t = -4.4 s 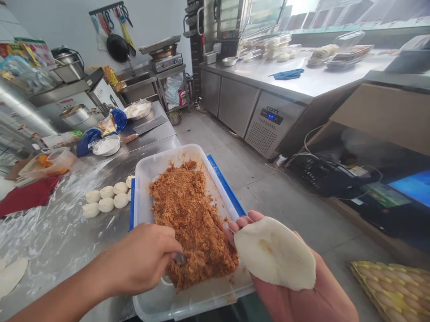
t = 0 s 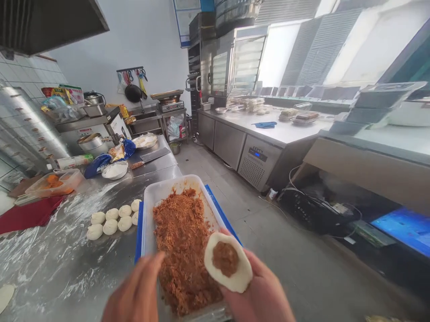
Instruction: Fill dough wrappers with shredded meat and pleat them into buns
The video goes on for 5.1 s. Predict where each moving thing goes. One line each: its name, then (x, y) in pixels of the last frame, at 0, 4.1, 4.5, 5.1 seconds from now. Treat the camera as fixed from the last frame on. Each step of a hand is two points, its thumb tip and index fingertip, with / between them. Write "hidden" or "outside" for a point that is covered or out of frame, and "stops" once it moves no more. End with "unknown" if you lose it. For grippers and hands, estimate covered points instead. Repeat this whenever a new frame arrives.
white dough wrapper / bun: (228, 262) (215, 310) outside outside
right hand: (232, 244)/(225, 230) (229, 279)/(204, 268) outside outside

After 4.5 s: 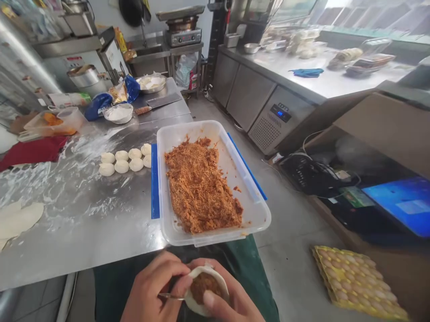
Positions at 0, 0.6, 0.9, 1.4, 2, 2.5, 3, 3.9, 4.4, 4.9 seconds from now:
white dough wrapper / bun: (206, 290) (198, 292) (198, 289) (200, 284) (199, 278) (201, 277) (202, 277) (204, 277) (204, 276) (202, 272)
flat metal filling spatula: (171, 296) (182, 316) (190, 316) (203, 314) (194, 302) (205, 310) (208, 316) (210, 311) (210, 308) (212, 313)
left hand: (191, 277)/(196, 276) (181, 279)/(192, 280) (180, 282)/(195, 279) (181, 286)/(200, 278) (182, 272)/(195, 264) (182, 276)/(200, 260) (186, 281)/(202, 269) (186, 279)/(201, 264) stops
right hand: (202, 293)/(190, 273) (191, 280)/(185, 280) (190, 276)/(188, 285) (192, 283)/(193, 293) (195, 273)/(185, 263) (193, 266)/(190, 277) (194, 270)/(193, 280) (199, 265)/(192, 273) (195, 279)/(195, 278) (196, 268)/(194, 274)

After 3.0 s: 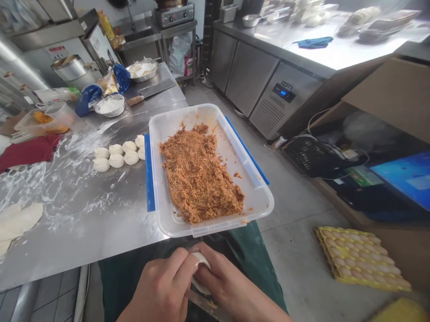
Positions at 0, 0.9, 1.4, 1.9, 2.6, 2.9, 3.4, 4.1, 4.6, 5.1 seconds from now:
flat metal filling spatula: (208, 306) (209, 301) (209, 298) (211, 303) (207, 303) (208, 299) (202, 306) (207, 305) (193, 312) (185, 312)
left hand: (184, 272)/(201, 259) (184, 270)/(199, 254) (186, 270)/(201, 251) (186, 267)/(199, 251) (185, 269)/(198, 250) (184, 270)/(200, 250) (182, 271)/(199, 253) (180, 271)/(197, 251) (179, 274)/(192, 257) (176, 278)/(191, 260)
right hand: (192, 261)/(192, 271) (196, 256)/(190, 264) (192, 270)/(193, 269) (193, 259)/(192, 265) (199, 235)/(189, 263) (200, 235)/(188, 259) (199, 236)/(187, 261) (197, 236)/(184, 261) (193, 234)/(183, 261) (192, 234)/(177, 258)

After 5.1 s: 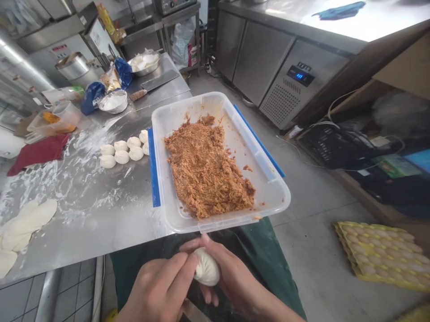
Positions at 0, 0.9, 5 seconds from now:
white dough wrapper / bun: (206, 267) (202, 267) (150, 161)
flat metal filling spatula: (194, 312) (190, 319) (68, 241)
left hand: (184, 276)/(199, 258) (183, 288)/(200, 269) (87, 233)/(94, 239)
right hand: (200, 231)/(184, 255) (198, 230)/(186, 265) unknown

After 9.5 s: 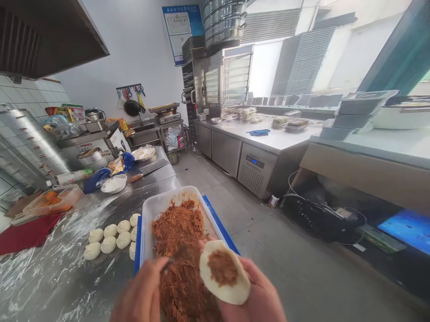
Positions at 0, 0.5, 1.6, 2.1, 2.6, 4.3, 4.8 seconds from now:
flat metal filling spatula: (174, 258) hidden hidden hidden (199, 273) hidden hidden
white dough wrapper: (224, 271) (234, 272) (213, 271) (214, 276) (213, 277) (216, 289) outside
left hand: (155, 272)/(163, 254) (173, 243)/(170, 242) unknown
right hand: (229, 249)/(218, 242) (241, 245)/(225, 240) (228, 249)/(213, 242) (230, 252)/(213, 244) (236, 248)/(212, 240) (233, 261)/(213, 254) unknown

